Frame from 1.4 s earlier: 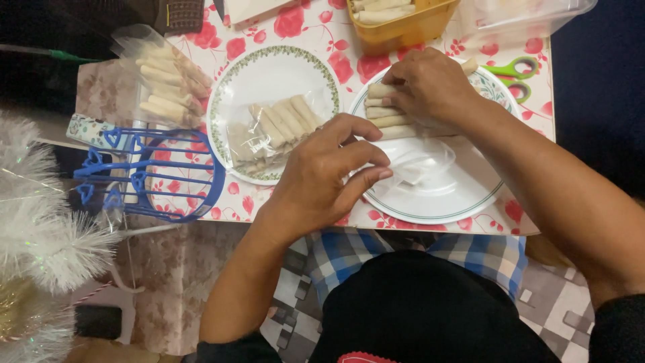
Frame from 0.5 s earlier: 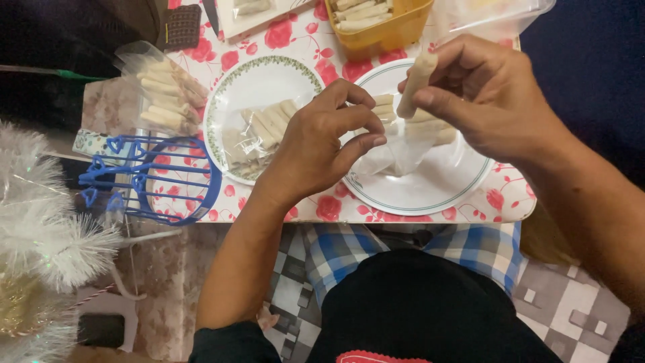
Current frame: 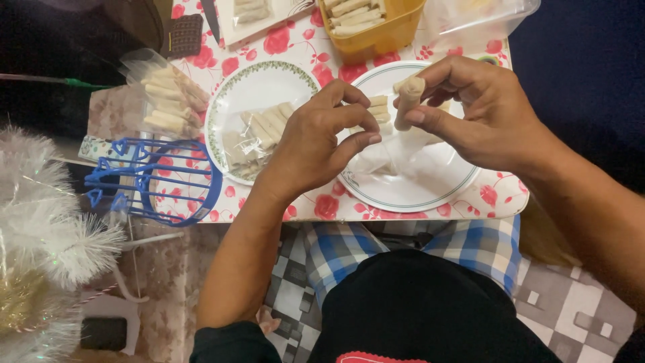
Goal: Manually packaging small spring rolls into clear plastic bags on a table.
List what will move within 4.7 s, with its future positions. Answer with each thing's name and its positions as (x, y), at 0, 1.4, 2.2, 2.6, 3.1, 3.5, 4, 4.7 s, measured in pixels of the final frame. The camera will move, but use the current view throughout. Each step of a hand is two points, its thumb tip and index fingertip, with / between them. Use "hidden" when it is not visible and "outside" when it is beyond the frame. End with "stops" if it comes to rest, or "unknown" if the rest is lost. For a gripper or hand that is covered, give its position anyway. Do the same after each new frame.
clear plastic bag: (398, 149) (379, 151) (374, 145) (372, 150) (371, 158) (374, 158) (369, 157) (370, 155)
small spring roll: (408, 103) (384, 129) (380, 135) (376, 150) (374, 162) (377, 162) (367, 160) (369, 164)
left hand: (376, 136)/(372, 130) (371, 130)/(362, 126) (365, 115)/(356, 110) (384, 114)/(373, 112) (382, 130)/(385, 63) (383, 121)/(376, 125) (375, 122)/(366, 125) (385, 128)/(372, 130)
right hand: (407, 116)/(407, 99) (395, 155)/(398, 131) (393, 151)/(405, 140) (391, 156)/(396, 148) (397, 149)/(398, 150) (396, 155)/(407, 159) (394, 152)/(392, 154) (380, 181)/(383, 157)

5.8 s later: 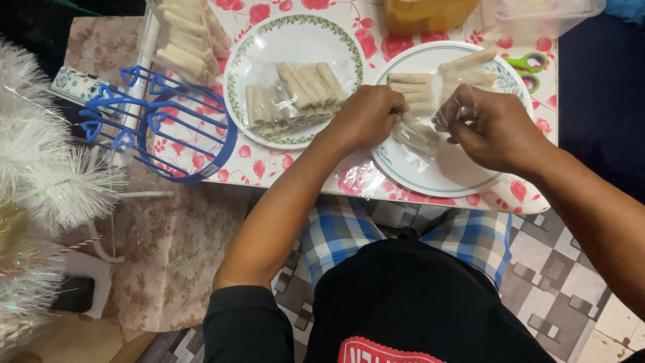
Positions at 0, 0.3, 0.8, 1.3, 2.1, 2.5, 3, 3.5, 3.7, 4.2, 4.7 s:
clear plastic bag: (431, 121) (432, 122) (439, 127) (435, 137) (487, 104) (451, 170) (426, 197) (374, 175) (370, 169) (367, 170) (361, 182)
small spring roll: (419, 131) (424, 140) (431, 140) (430, 138) (450, 135) (411, 165) (376, 197) (345, 200) (343, 197) (342, 197) (342, 207)
left hand: (395, 117)/(405, 119) (394, 132)/(392, 144) (405, 129)/(420, 118) (407, 136)/(425, 117) (429, 164)/(428, 135) (410, 165)/(413, 151) (379, 200)/(381, 177) (349, 200)/(346, 189) (345, 196)/(340, 186) (345, 197)/(342, 187) (345, 206)/(343, 194)
right hand: (448, 122)/(449, 126) (445, 132)/(443, 128) (450, 136)/(450, 127) (444, 150)/(444, 133) (494, 117)/(490, 115) (490, 177)/(480, 168) (493, 197)/(472, 183) (467, 92)/(455, 80) (428, 77)/(419, 64) (407, 79)/(408, 75) (418, 79)/(417, 67)

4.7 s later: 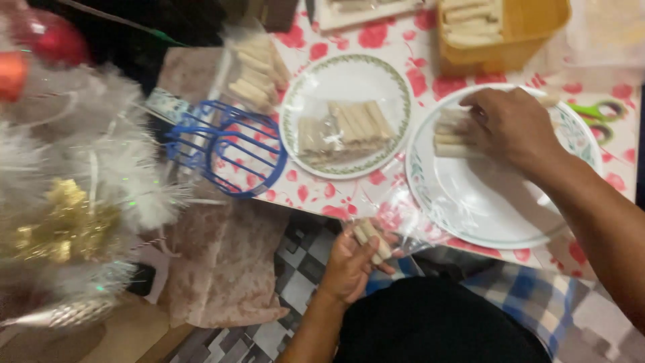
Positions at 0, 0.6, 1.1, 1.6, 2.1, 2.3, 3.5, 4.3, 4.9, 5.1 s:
clear plastic bag: (398, 217) (473, 224) (619, 224) (519, 202) (534, 215) (535, 206) (529, 205) (532, 200) (506, 195) (506, 193)
small spring roll: (376, 239) (427, 217) (512, 195) (462, 174) (471, 180) (467, 186) stops
small spring roll: (456, 117) (564, 206) outside outside (612, 273) (615, 273) (592, 250) (558, 225) (542, 210) (546, 217)
left hand: (379, 240)/(379, 226) (433, 228)/(451, 210) (546, 196)/(559, 175) (488, 183)/(479, 167) (491, 193)/(485, 164) (588, 261)/(562, 239) (564, 233)/(560, 227) (565, 229)/(568, 226) (561, 228)/(562, 224) (560, 225)/(560, 222)
right hand: (467, 120)/(467, 108) (567, 211)/(551, 192) (637, 238)/(625, 236) (642, 261)/(636, 238) (615, 284)/(606, 261) (614, 284)/(611, 264) (582, 261)/(594, 240) (570, 241)/(567, 219) (557, 240)/(558, 222) (547, 248)/(547, 232)

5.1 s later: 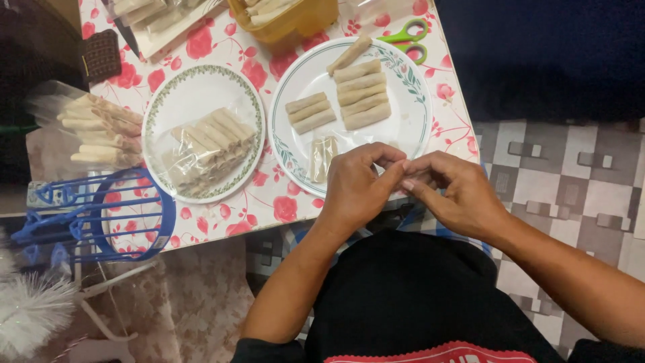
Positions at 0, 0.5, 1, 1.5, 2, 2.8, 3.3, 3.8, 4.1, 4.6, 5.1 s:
clear plastic bag: (355, 151) (352, 154) (351, 156) (356, 154) (364, 152) (378, 172) (381, 168) (376, 172) (379, 175) (362, 180) (365, 174)
small spring roll: (396, 156) (389, 156) (389, 174) (388, 155) hidden hidden hidden (380, 172) (373, 179) (362, 191) (362, 191)
left hand: (403, 161)/(404, 158) (397, 165)/(399, 159) (385, 162)/(391, 151) (386, 176)/(402, 171) (388, 178)/(383, 175) (394, 161)/(399, 146) (376, 163)/(377, 159) (368, 165)/(367, 152) (374, 166)/(373, 155) (364, 159)/(361, 153) (365, 160)/(359, 154)
right hand: (409, 183)/(404, 169) (402, 186)/(397, 168) (399, 188)/(392, 163) (407, 175)/(402, 163) (405, 173)/(404, 163) (396, 190)/(392, 169) (391, 186)/(384, 152) (394, 185)/(389, 171) (386, 192)/(387, 176) (393, 178)/(388, 162) (392, 164)/(389, 160)

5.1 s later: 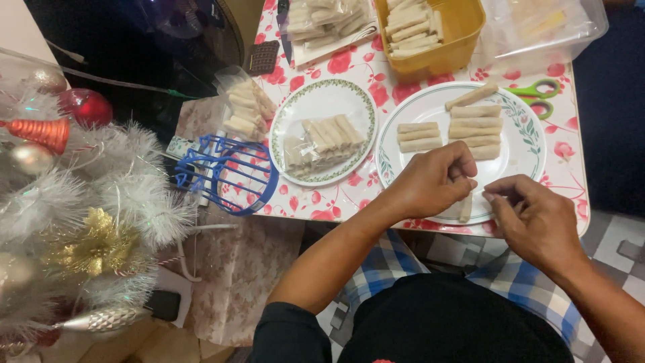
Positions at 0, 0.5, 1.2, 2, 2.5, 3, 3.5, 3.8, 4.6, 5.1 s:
clear plastic bag: (464, 200) (463, 202) (464, 205) (463, 206) (460, 197) (458, 186) (458, 192) (464, 190) (458, 189) (457, 188)
small spring roll: (466, 206) (466, 206) (466, 206) (471, 208) (467, 206) (471, 201) (477, 205) (484, 203) (466, 198) (467, 198)
left hand: (472, 185)/(468, 178) (471, 186)/(469, 177) (466, 188)/(465, 180) (460, 184)/(468, 182) (445, 199)/(453, 201) (447, 206)/(446, 208) (448, 213)/(447, 214) (445, 210)/(455, 214) (455, 220)/(459, 225) (456, 222)/(461, 228)
right hand: (493, 200)/(490, 196) (485, 196)/(496, 173) (486, 190)/(483, 190) (474, 196)/(478, 180) (476, 190)/(475, 187) (498, 190)/(486, 190) (489, 197)/(474, 183) (503, 213)/(481, 186) (465, 218)/(474, 201) (465, 218)/(474, 204)

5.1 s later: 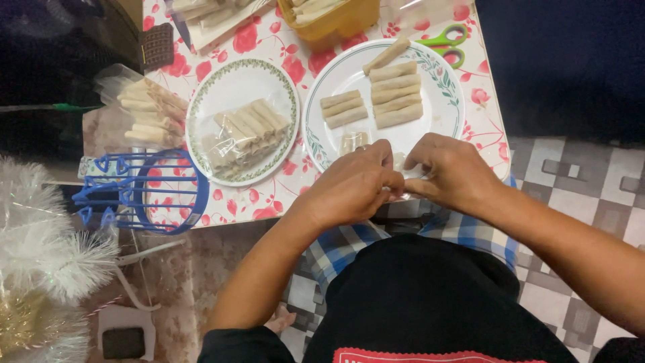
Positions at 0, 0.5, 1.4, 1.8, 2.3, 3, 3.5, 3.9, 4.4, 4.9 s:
clear plastic bag: (388, 156) (382, 155) (382, 158) (381, 159) (380, 156) (386, 160) (382, 158) (380, 157) (375, 154) (381, 153)
small spring roll: (399, 164) (400, 167) (413, 165) (410, 156) stops
small spring roll: (341, 98) (341, 98) (341, 98) (341, 98) (341, 98) (341, 98) (341, 98) (341, 98) (338, 100) (344, 83)
left hand: (392, 193)/(398, 198) (387, 191)/(403, 198) (392, 194)/(402, 180) (323, 161)/(315, 147) (427, 178)/(400, 158) (419, 193)/(424, 191) (412, 195)/(414, 197) (409, 189)/(410, 197) (404, 187)/(404, 193) (424, 195)/(406, 193)
right hand: (402, 184)/(408, 167) (399, 188)/(410, 167) (426, 161)/(415, 150) (436, 157)/(430, 155) (428, 153)/(422, 157) (449, 152)/(431, 152) (423, 109)/(412, 99) (348, 100)/(339, 87) (335, 104)/(338, 98) (339, 92)/(345, 80)

